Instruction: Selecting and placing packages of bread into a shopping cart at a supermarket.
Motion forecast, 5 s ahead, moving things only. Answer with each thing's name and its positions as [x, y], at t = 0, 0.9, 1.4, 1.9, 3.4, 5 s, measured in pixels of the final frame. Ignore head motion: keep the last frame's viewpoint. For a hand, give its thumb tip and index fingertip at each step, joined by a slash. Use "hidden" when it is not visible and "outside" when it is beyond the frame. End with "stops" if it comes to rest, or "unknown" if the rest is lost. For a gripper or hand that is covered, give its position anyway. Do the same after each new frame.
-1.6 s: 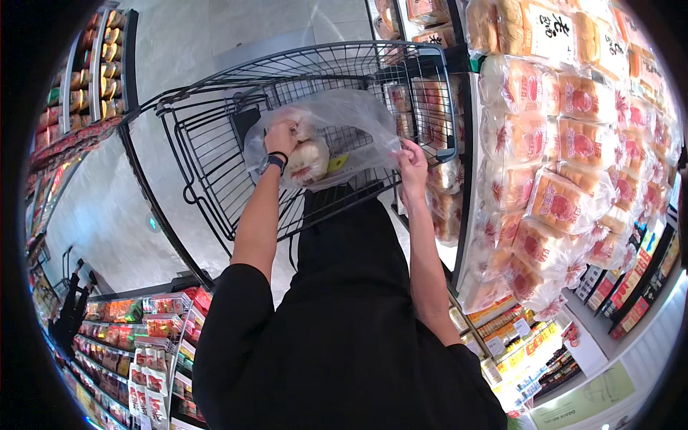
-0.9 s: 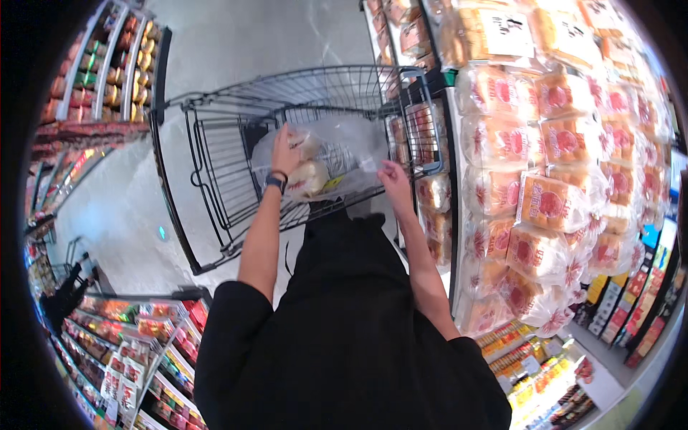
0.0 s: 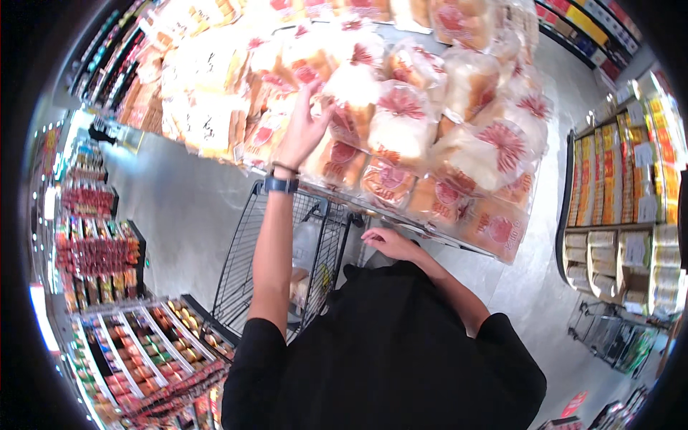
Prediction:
large clear plastic bag: [305, 263] [305, 263] [305, 263] [305, 263] [268, 282] [281, 279]
bread package with red label: [349, 104] [307, 150] [325, 236] [293, 296] [285, 266] [284, 260]
left hand: [333, 109]/[320, 83] [282, 133]/[271, 120] [221, 234]/[231, 216] [223, 316]/[227, 306] [286, 270]/[282, 269] outside/[262, 408]
right hand: [369, 241]/[364, 237] [377, 246]/[374, 243] [385, 206]/[355, 213] [331, 257]/[316, 270] [295, 252]/[294, 241] [355, 246]/[349, 243]

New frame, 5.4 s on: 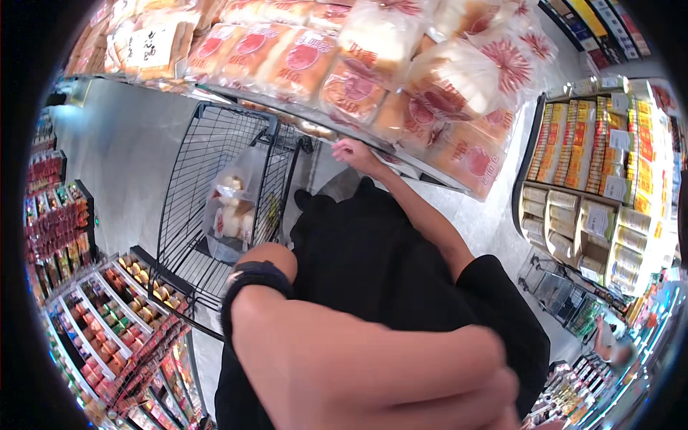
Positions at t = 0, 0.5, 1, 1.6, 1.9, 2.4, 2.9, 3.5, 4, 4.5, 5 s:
large clear plastic bag: [234, 204] [234, 204] [234, 204] [234, 204] [234, 204] [234, 204] [220, 214] [217, 214] [220, 214] [229, 208] [229, 208]
bread package with red label: [378, 34] [383, 35] [327, 71] [241, 180] [230, 197] [177, 262] [217, 223] [262, 199] [268, 195] hidden hidden
left hand: outside/[442, 401] [373, 29]/outside [300, 43]/[281, 19] [164, 177]/[163, 167] [160, 203]/[159, 192] [161, 268]/[148, 265] [205, 225]/[204, 223] [261, 206]/[257, 203] [266, 207]/[258, 200] [252, 210]/[240, 202] [281, 143]/[276, 127]
right hand: [339, 152]/[333, 149] [337, 162]/[330, 160] [329, 152]/[318, 152] [292, 138]/[263, 157] [268, 156]/[245, 178] [254, 189]/[253, 187] [240, 185]/[236, 166] [244, 179]/[245, 168] [249, 185]/[250, 172] [258, 184]/[251, 176] [327, 167]/[320, 164]

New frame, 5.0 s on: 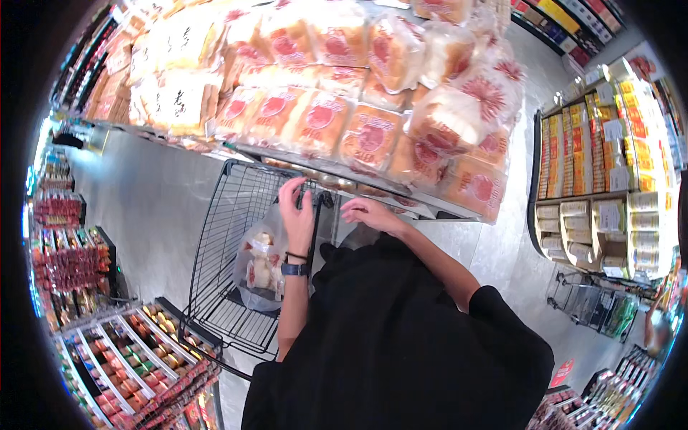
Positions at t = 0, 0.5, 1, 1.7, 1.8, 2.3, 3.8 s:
large clear plastic bag: [261, 264] [261, 264] [261, 264] [261, 264] [261, 264] [261, 264] [238, 266]
bread package with red label: [451, 116] [464, 115] [421, 128] [294, 240] [283, 251] [214, 294] [275, 229]
left hand: [309, 192]/[304, 177] [473, 117]/[470, 86] [396, 86]/[380, 61] [228, 245]/[219, 233] [220, 262]/[208, 251] [204, 294]/[198, 290] [277, 229]/[275, 227]
right hand: [351, 212]/[344, 210] [398, 211]/[390, 206] [394, 210]/[381, 204] [331, 207]/[309, 226] [318, 217]/[301, 236] [290, 241]/[289, 238] [260, 219]/[260, 222]

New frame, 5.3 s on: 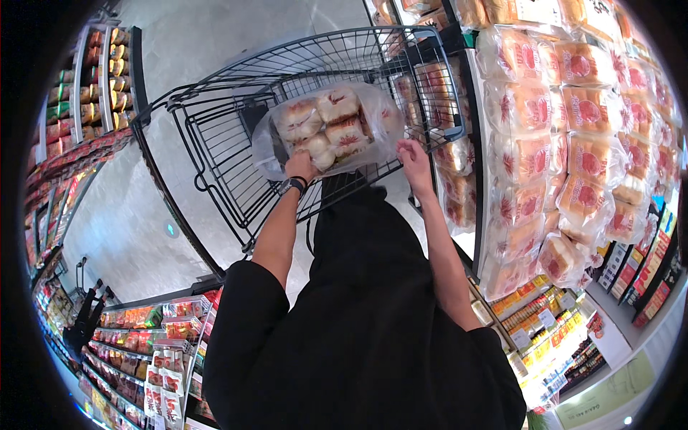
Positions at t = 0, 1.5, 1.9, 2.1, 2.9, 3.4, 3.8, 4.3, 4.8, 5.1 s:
bread package with red label: [313, 152] [468, 266] [477, 269] [521, 277] [579, 81] [580, 78] [573, 65] stops
left hand: [311, 164]/[308, 158] [494, 234]/[501, 198] [500, 253]/[505, 229] [528, 246]/[538, 233] [593, 65]/[600, 63] [562, 100]/[566, 46] [546, 81]/[556, 36] [509, 103]/[519, 63] [349, 176]/[335, 154] [319, 161]/[308, 145]
right hand: [402, 149]/[399, 143] [477, 244]/[460, 231] [477, 246]/[468, 232] [480, 243]/[470, 230] [479, 203]/[471, 192] [474, 195]/[465, 185] [466, 190]/[458, 181] [466, 203]/[458, 195] [438, 222]/[427, 216] [436, 221]/[426, 215]

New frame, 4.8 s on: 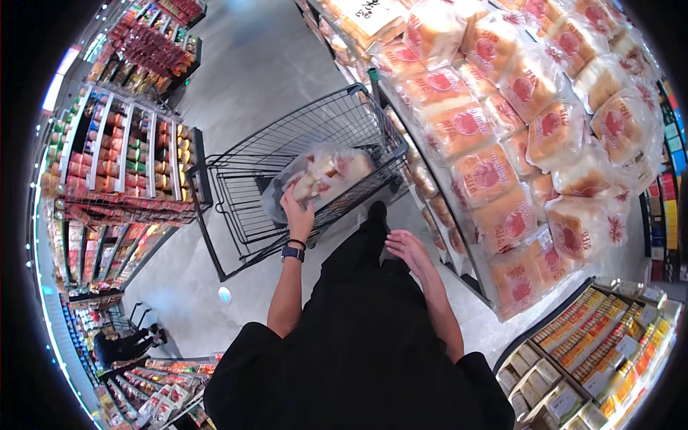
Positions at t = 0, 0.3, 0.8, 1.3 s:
left hand: [310, 203]/[292, 184] [301, 204]/[292, 193] [297, 197]/[289, 187] [305, 200]/[303, 193]
right hand: [403, 233]/[393, 231] [400, 232]/[391, 230] [390, 222]/[383, 220] [372, 230]/[367, 229]

